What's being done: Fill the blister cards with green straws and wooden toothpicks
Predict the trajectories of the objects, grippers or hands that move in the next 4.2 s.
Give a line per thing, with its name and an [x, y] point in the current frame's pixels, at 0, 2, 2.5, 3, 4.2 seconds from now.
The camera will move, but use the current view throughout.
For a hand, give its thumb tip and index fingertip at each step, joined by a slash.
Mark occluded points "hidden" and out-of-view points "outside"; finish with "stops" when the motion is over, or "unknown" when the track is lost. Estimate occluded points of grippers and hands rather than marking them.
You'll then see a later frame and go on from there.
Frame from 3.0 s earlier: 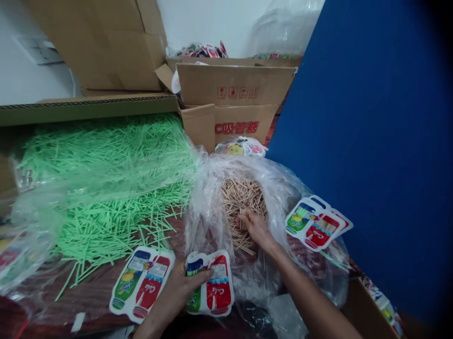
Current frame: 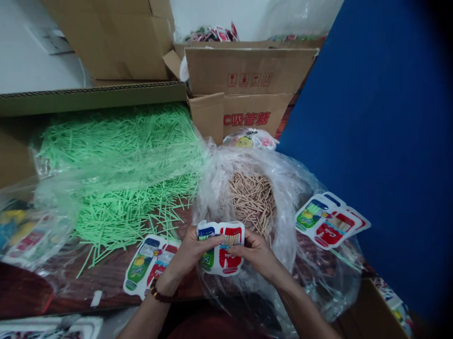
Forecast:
cola and lime printed pouch: [154, 266] [160, 263] [152, 268] [132, 280] [94, 283]
left hand: [225, 239]/[223, 239] [143, 251]/[136, 250] [139, 257]/[136, 257] [132, 263]/[134, 256] [121, 250]/[128, 252]

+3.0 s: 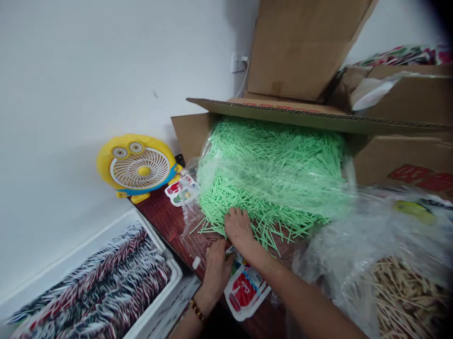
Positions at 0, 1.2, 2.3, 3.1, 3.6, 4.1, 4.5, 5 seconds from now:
cola and lime printed pouch: [245, 285] [257, 285] [250, 294] [241, 290] [247, 293] outside outside outside
bunch of green straws: hidden [268, 237] [282, 244] [282, 250] [282, 253] [299, 262] [298, 266] [297, 273]
left hand: [230, 256]/[233, 251] [249, 251]/[249, 255] [236, 266]/[234, 263] [232, 260]/[233, 259] [235, 261]/[232, 260] [263, 284]/[259, 285] [268, 296]/[265, 297] outside
right hand: [230, 220]/[227, 219] [264, 244]/[262, 246] [281, 243]/[274, 241] [268, 246]/[261, 244] [278, 256]/[274, 255] [302, 252]/[300, 249] [301, 252]/[305, 253] [299, 256]/[303, 256]

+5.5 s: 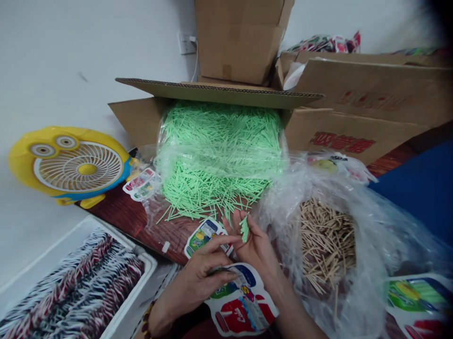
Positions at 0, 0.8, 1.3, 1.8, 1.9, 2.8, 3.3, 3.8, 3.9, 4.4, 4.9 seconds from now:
cola and lime printed pouch: [239, 298] [240, 296] [222, 285] [218, 280] [218, 281] [241, 283] [244, 271] [256, 250] [259, 242] [273, 269] [283, 286]
bunch of green straws: [244, 228] [243, 229] [257, 223] [233, 233] [229, 234] [235, 239] [239, 243] hidden hidden hidden hidden
left hand: [237, 276]/[239, 282] [236, 276]/[239, 279] [217, 253]/[213, 260] [221, 247]/[218, 253] [223, 247]/[216, 256] [233, 249]/[221, 264] [235, 243]/[235, 246] [242, 235]/[248, 237] [244, 234]/[250, 235] [282, 258]/[276, 245] [288, 277]/[285, 281]
right hand: [245, 215]/[246, 214] [245, 215]/[246, 214] [261, 215]/[257, 213] [231, 238]/[228, 238] [231, 241]/[226, 240] unknown

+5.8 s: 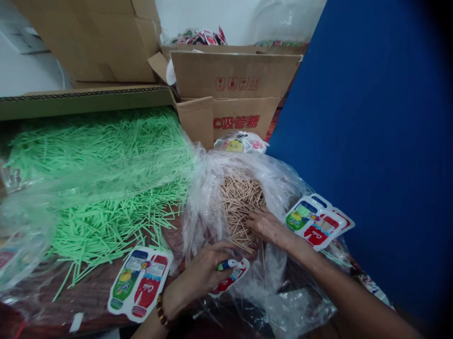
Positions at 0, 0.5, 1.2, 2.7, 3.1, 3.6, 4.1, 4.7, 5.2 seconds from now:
cola and lime printed pouch: [228, 276] [220, 273] [213, 276] [206, 281] [205, 281] [204, 290] [198, 291] [196, 282] [199, 270]
bunch of tan wooden sticks: hidden hidden hidden [248, 220] [247, 223] [232, 228] [228, 231] [222, 237] [217, 245]
left hand: [234, 270]/[241, 268] [223, 267]/[232, 258] [221, 265]/[228, 257] [215, 265]/[213, 266] [213, 264]/[214, 263] [217, 269]/[219, 267] [215, 267]/[216, 268] [213, 261]/[214, 254] [212, 253]/[209, 249]
right hand: [250, 227]/[250, 230] [242, 241]/[239, 227] [245, 226]/[244, 228] [246, 217]/[243, 220] [250, 210]/[249, 210] [235, 214]/[236, 216] [229, 223]/[227, 223] [218, 240]/[214, 227] [220, 252]/[217, 237]

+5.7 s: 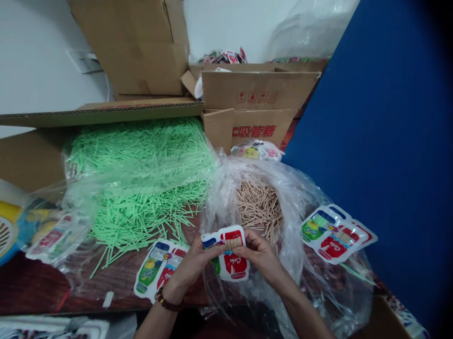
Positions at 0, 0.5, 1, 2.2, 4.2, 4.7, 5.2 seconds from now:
cola and lime printed pouch: [226, 253] [233, 260] [351, 239] [305, 241] stops
cola and lime printed pouch: [162, 269] [162, 269] [162, 269] [167, 273] [147, 273] [140, 280] [138, 280]
bunch of tan wooden sticks: [234, 243] [239, 245] [369, 238] hidden hidden hidden hidden
left hand: [228, 247]/[228, 242] [234, 252]/[232, 252] [239, 259]/[242, 253] [147, 262]/[146, 259] [129, 261]/[131, 263] [124, 267]/[124, 271] [121, 270]/[125, 266]
right hand: [236, 249]/[234, 242] [238, 254]/[236, 246] [355, 240]/[359, 232] [180, 235]/[177, 240] [178, 222]/[176, 223] [181, 237]/[174, 236] [180, 226]/[178, 224]

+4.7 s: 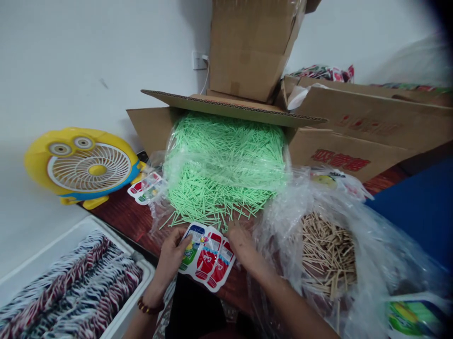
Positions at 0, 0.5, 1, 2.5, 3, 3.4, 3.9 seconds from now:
cola and lime printed pouch: [199, 251] [200, 251] [215, 264] [244, 287] [250, 293] [250, 294] [248, 290]
bunch of green straws: [242, 218] [241, 220] [243, 217] [262, 228] [261, 234] stops
left hand: [194, 235]/[190, 237] [195, 237]/[194, 234] [208, 245]/[208, 247] [236, 249]/[231, 252] [239, 253]/[235, 257] [238, 256]/[235, 258] [240, 256]/[233, 262]
right hand: [234, 232]/[227, 228] [239, 222]/[236, 220] [239, 219]/[236, 219] [263, 221]/[263, 219] [264, 224]/[262, 221] [262, 223]/[260, 222] [261, 224]/[263, 223]

